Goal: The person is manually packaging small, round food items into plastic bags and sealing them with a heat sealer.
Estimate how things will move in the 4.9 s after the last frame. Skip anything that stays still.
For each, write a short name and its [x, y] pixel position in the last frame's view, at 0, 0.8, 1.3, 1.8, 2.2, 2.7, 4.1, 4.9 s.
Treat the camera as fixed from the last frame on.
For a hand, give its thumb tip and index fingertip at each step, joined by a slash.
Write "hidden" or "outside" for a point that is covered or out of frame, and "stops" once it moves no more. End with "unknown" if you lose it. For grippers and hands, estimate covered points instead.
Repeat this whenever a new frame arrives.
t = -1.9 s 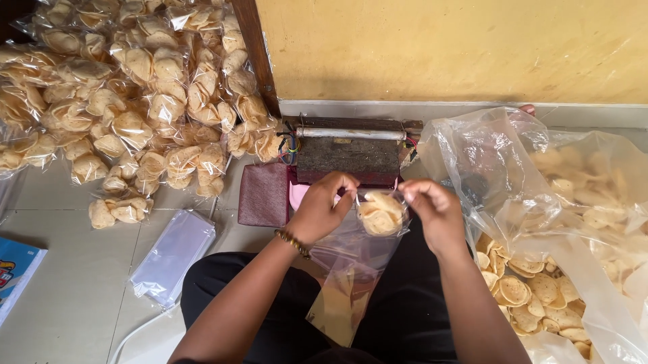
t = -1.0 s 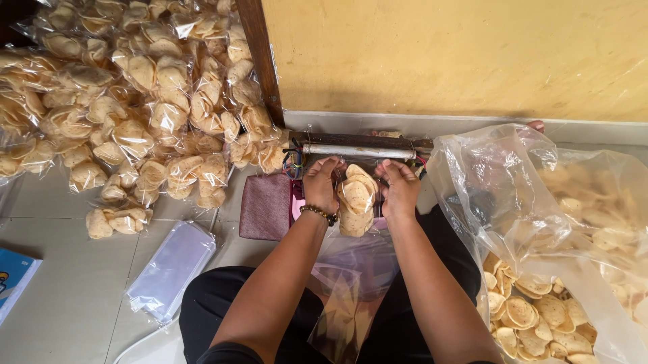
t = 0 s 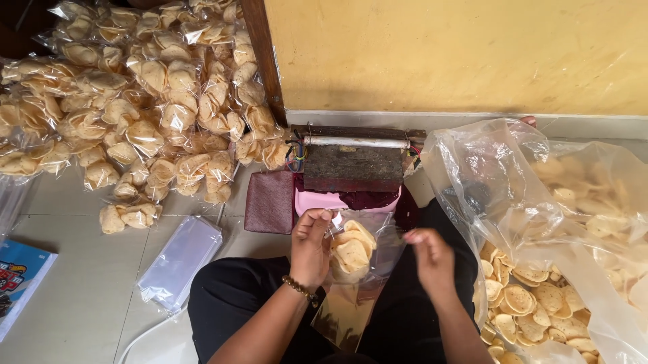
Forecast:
clear bag of crackers: [353, 249] [331, 297] [219, 53] hidden hidden hidden hidden hidden
small clear plastic bag: hidden hidden hidden hidden hidden [350, 262] [324, 271] [333, 269]
left hand: [328, 215]/[331, 216] [301, 268]/[312, 260] [351, 320]/[354, 294] [344, 346]/[368, 301] [336, 317]/[345, 304] [329, 284]/[341, 271] [301, 267]/[305, 258] [302, 262]/[315, 247]
right hand: [410, 240]/[404, 237] [342, 312]/[339, 298] [313, 203]/[314, 171] [513, 318]/[513, 316] [513, 289]/[543, 288] [481, 283]/[504, 270] [489, 297]/[491, 295] [507, 303]/[517, 291]

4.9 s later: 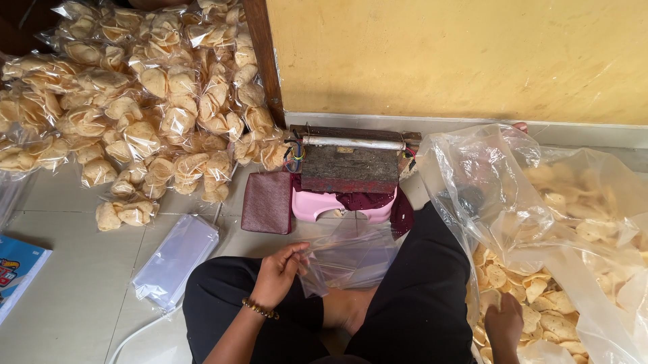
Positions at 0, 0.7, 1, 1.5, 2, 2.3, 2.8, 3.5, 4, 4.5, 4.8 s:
small clear plastic bag: [326, 268] [330, 268] [365, 284] [359, 298] [358, 294] [358, 296] [358, 296] [353, 299] [354, 304] [352, 305] [351, 315]
handful of round crackers: [493, 301] [513, 282] [416, 270] [378, 285] [375, 266] [374, 270] [379, 278] [372, 287] [367, 285] [365, 285] [357, 297]
left hand: [295, 261]/[308, 246] [301, 260]/[309, 258] [349, 284]/[362, 277] [361, 295]/[369, 270] [362, 283]/[370, 263] [350, 277]/[362, 256] [355, 276]/[365, 267] [356, 284]/[364, 259] [365, 303]/[371, 273] [361, 292]/[364, 261] [362, 300]/[365, 284]
right hand: [497, 307]/[507, 295] [506, 288]/[519, 272] [415, 288]/[424, 268] [383, 299]/[385, 289] [384, 286]/[378, 267] [387, 286]/[377, 271] [383, 286]/[382, 274] [382, 292]/[370, 281] [372, 288]/[364, 273] [366, 291]/[358, 275] [367, 299]/[354, 283]

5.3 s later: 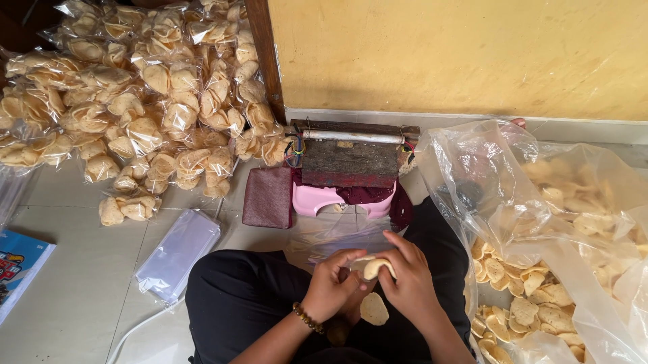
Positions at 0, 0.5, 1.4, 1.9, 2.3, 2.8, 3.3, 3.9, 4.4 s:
small clear plastic bag: [356, 285] [334, 257] [330, 264] [336, 266] [341, 264] [343, 260] [358, 264] [355, 281] [357, 310]
handful of round crackers: [376, 270] [331, 253] [328, 262] [332, 263] [336, 262] [338, 260] [358, 266] [355, 286] [351, 326]
round pale cracker: [374, 309] [365, 303] [357, 296] [358, 310] [359, 297] [362, 277] [365, 249] [366, 264] hidden
round pale cracker: hidden hidden hidden [360, 269] [351, 264] [357, 256] [367, 250] [375, 268] hidden
left hand: [360, 278]/[367, 254] [326, 261]/[330, 237] [327, 265]/[332, 244] [334, 265]/[341, 245] [336, 263]/[343, 244] [338, 263]/[347, 243] [351, 268]/[355, 241] [366, 270]/[370, 224] [350, 307]/[358, 299]
right hand: [381, 269]/[381, 261] [347, 311]/[346, 301] [335, 317]/[340, 313] [366, 298]/[368, 297] [363, 269]/[360, 249] [370, 255]/[369, 251] [376, 253]/[374, 244] [376, 272]/[376, 271] [492, 281]/[500, 272]

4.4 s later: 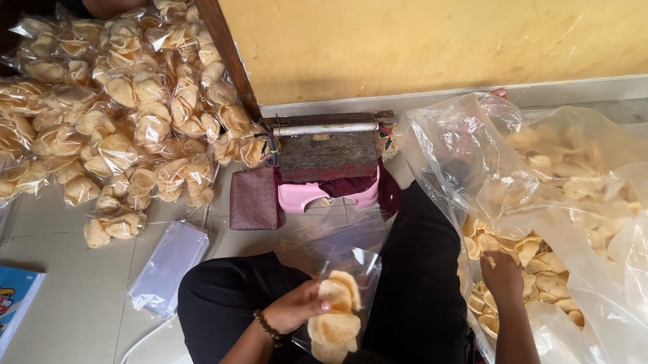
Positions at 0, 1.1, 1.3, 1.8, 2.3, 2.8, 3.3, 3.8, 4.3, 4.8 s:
small clear plastic bag: [339, 308] [301, 248] [303, 239] [343, 233] [341, 239] [350, 239] [350, 235] [349, 222] [340, 221] [337, 222]
handful of round crackers: [334, 326] [308, 264] [310, 256] [340, 252] [337, 255] [343, 260] [347, 257] [347, 244] [335, 238] [330, 232]
round pale cracker: hidden hidden hidden [441, 199] [370, 188] [375, 203] [359, 202] [352, 202] [342, 208] [340, 211]
left hand: [331, 307]/[341, 297] [300, 250]/[302, 236] [301, 244]/[304, 228] [350, 247]/[348, 212] [353, 246]/[351, 202] [355, 236]/[361, 202] [347, 220]/[355, 209] [341, 206]/[346, 199] [313, 196]/[320, 198] [312, 202]/[316, 188]
right hand: [478, 260]/[485, 249] [502, 301]/[502, 284] [504, 292]/[501, 271] [455, 203]/[460, 183] [382, 185]/[365, 167] [385, 194]/[370, 180] [365, 204]/[363, 191] [382, 185]/[381, 175] [383, 190]/[391, 198] [370, 214]/[376, 207]

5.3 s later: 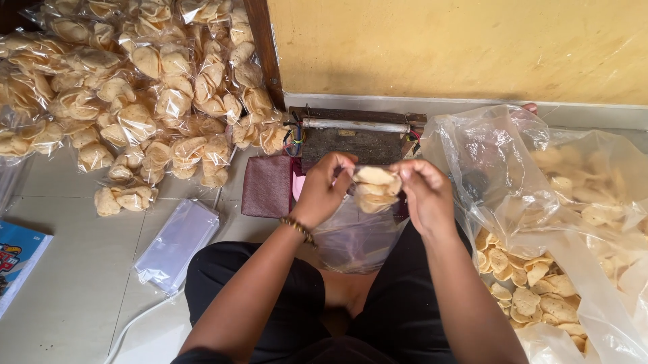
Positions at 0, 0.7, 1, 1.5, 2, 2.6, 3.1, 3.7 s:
small clear plastic bag: [376, 188] [356, 178] [356, 178] [357, 193] [357, 238] [334, 256] [301, 309] outside
handful of round crackers: [374, 196] [355, 193] [356, 194] [353, 202] [351, 253] [337, 271] [313, 311] hidden
round pale cracker: [376, 176] [356, 149] [357, 148] [362, 178] [358, 219] [334, 244] [270, 313] hidden
left hand: [348, 170]/[352, 170] [333, 138]/[333, 136] [333, 136]/[332, 136] [349, 172]/[350, 173] [322, 204]/[328, 208] [342, 261]/[342, 231] [175, 274]/[175, 254] [275, 289]/[261, 266]
right hand: [402, 169]/[400, 166] [385, 136]/[385, 137] [385, 136]/[385, 137] [370, 170]/[372, 158] [428, 208]/[415, 217] [345, 277]/[339, 256] [317, 301]/[311, 296] [416, 223]/[406, 219]

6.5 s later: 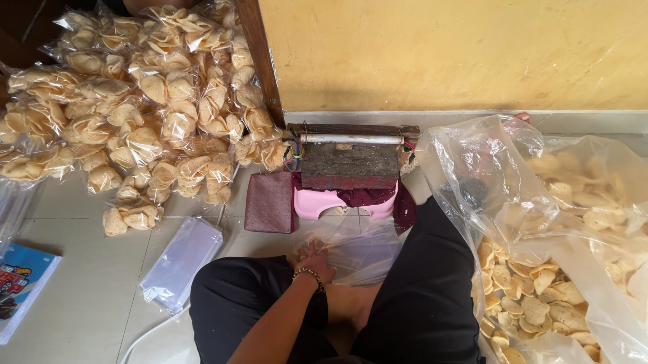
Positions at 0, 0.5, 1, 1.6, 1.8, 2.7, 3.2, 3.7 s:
empty clear plastic bag: [344, 253] [345, 252] [346, 246] [343, 245] [346, 249] [347, 270] [345, 297] [393, 289]
left hand: [334, 268]/[325, 249] [335, 269]/[324, 250] [326, 252]/[323, 235] [318, 246]/[319, 243] [321, 243]/[321, 240] [328, 248]/[327, 252] [336, 273]/[328, 279] [268, 290]/[250, 266]

